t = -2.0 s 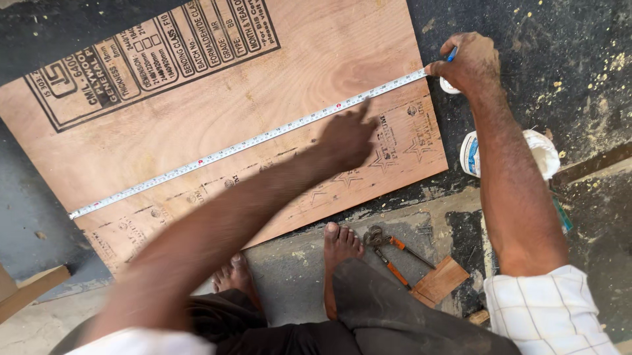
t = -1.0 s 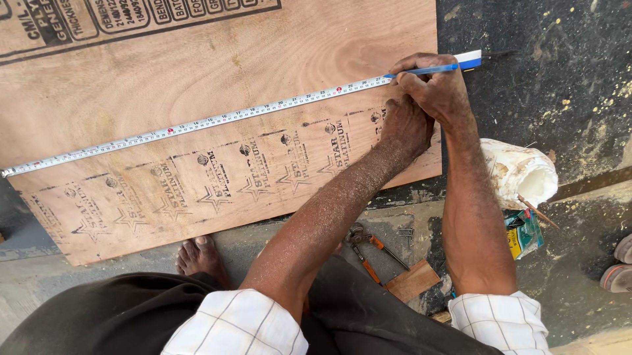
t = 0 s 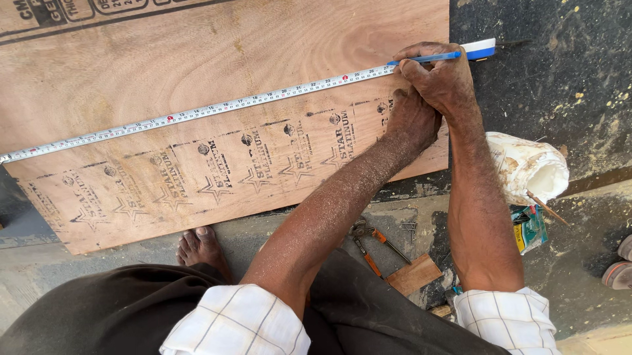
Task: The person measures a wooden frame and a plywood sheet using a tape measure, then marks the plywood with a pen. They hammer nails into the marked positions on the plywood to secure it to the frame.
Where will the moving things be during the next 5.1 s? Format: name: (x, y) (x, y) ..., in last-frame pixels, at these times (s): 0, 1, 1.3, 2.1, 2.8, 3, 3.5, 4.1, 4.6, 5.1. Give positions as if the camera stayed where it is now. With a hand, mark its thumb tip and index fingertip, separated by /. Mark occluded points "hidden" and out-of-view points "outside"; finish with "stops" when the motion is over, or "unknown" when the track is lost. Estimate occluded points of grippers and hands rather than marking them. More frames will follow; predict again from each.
blue and white tape measure: (478, 49) (477, 49) (478, 48) (479, 48) (316, 161) (293, 154) (275, 105) (281, 112) (230, 117) (305, 167)
blue ballpoint pen: (425, 59) (425, 57) (425, 57) (463, 47) (426, 119) (497, 90) (469, 34) (469, 38) (421, 54) (432, 146)
left hand: (442, 116)/(433, 97) (441, 118)/(430, 103) (441, 115)/(430, 100) (436, 111)/(440, 85) (316, 126)/(326, 138) (312, 123)/(305, 140) (302, 78)/(278, 89) (301, 77)/(281, 90) (258, 82)/(236, 95) (324, 165)/(308, 165)
right hand: (404, 63)/(401, 61) (405, 63)/(400, 60) (403, 61)/(400, 59) (435, 46)/(433, 32) (413, 95)/(409, 102) (480, 73)/(473, 69) (437, 38)/(448, 28) (436, 42)/(446, 36) (393, 60)/(402, 56) (405, 148)/(413, 139)

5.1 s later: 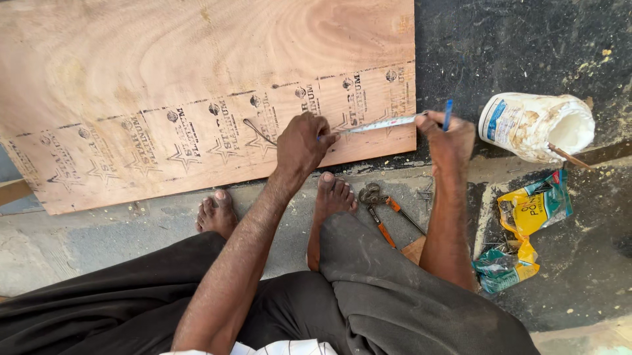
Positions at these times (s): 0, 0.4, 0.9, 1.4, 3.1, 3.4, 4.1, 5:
blue and white tape measure: (318, 138) (316, 148) (318, 145) (317, 146) outside outside stops
blue ballpoint pen: (447, 115) (460, 141) (424, 143) (420, 140) (442, 75) outside outside outside
left hand: (337, 136)/(321, 137) (332, 141)/(316, 148) (332, 139)/(315, 143) (332, 139)/(315, 144) outside outside stops
right hand: (419, 118)/(428, 110) (448, 123)/(428, 131) (402, 137)/(400, 126) (398, 135)/(397, 127) (423, 68)/(414, 61) outside outside outside

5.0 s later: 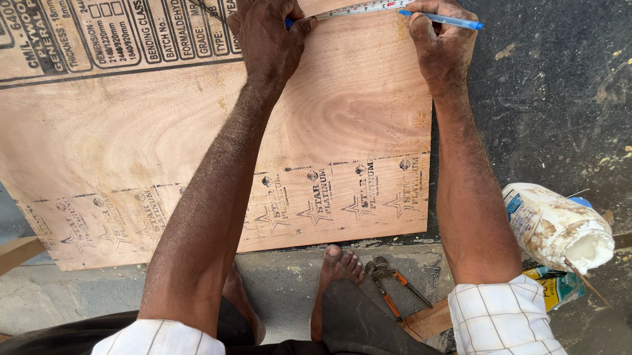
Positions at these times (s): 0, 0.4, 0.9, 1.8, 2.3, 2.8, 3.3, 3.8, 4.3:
blue and white tape measure: (290, 23) (291, 22) (348, 230) (369, 304) stops
blue ballpoint pen: (441, 20) (443, 17) (452, 234) (451, 257) stops
wooden-handled hammer: hidden hidden hidden outside outside outside (433, 328) (446, 317) (439, 300)
left hand: (319, 12)/(302, 24) (320, 12)/(303, 24) (364, 198)/(364, 196) (388, 289)/(409, 270) (378, 207)/(380, 202) (396, 205)/(403, 197) (392, 199)/(400, 194) stops
right hand: (415, 10)/(409, 8) (419, 8)/(414, 10) (447, 233)/(453, 230) (408, 279)/(410, 275) (440, 351)/outside outside (406, 323)/(420, 319) (410, 288)/(446, 277) (408, 281)/(437, 265)

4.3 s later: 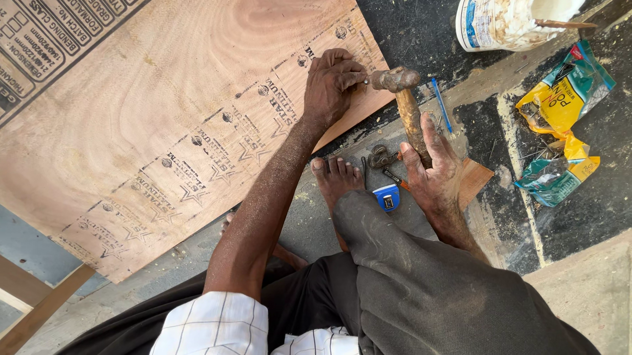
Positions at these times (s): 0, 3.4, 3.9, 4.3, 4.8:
wooden-handled hammer: (410, 116) outside outside (261, 171) (265, 207)
right hand: (405, 146)/(425, 115) outside outside (305, 198)/(300, 178) (438, 135)/(445, 130)

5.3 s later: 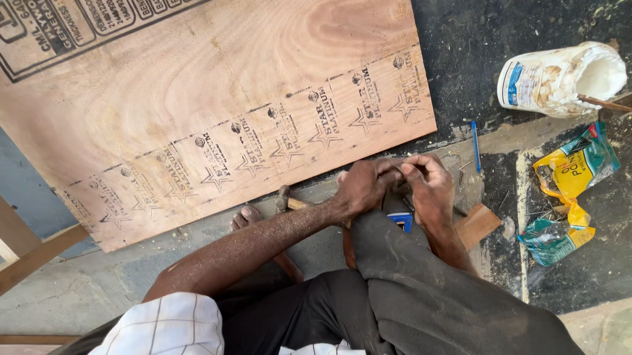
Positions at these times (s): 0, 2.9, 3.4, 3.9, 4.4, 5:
wooden-handled hammer: (306, 207) outside outside (321, 217) stops
right hand: (406, 168)/(407, 165) outside outside (371, 188)/(368, 178) (465, 170)/(464, 171) (394, 136)/(398, 130)

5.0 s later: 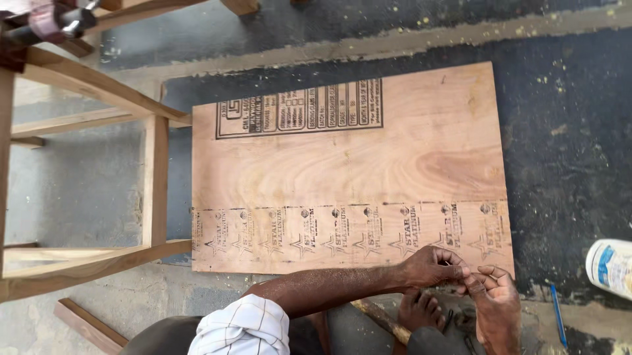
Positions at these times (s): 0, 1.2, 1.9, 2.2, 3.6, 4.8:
wooden-handled hammer: (380, 318) outside outside (463, 314) (500, 352) (404, 333)
small steel nail: (474, 273) (447, 277) (445, 277) hidden (462, 274) hidden
left hand: (463, 271)/(463, 273) (440, 278)/(450, 276) (435, 278)/(446, 275) (443, 275)/(447, 266) (453, 278)/(458, 270) (367, 220)/(373, 219)
right hand: (470, 273)/(474, 270) outside outside (463, 343)/(473, 323) outside/(524, 354) outside/(425, 324)

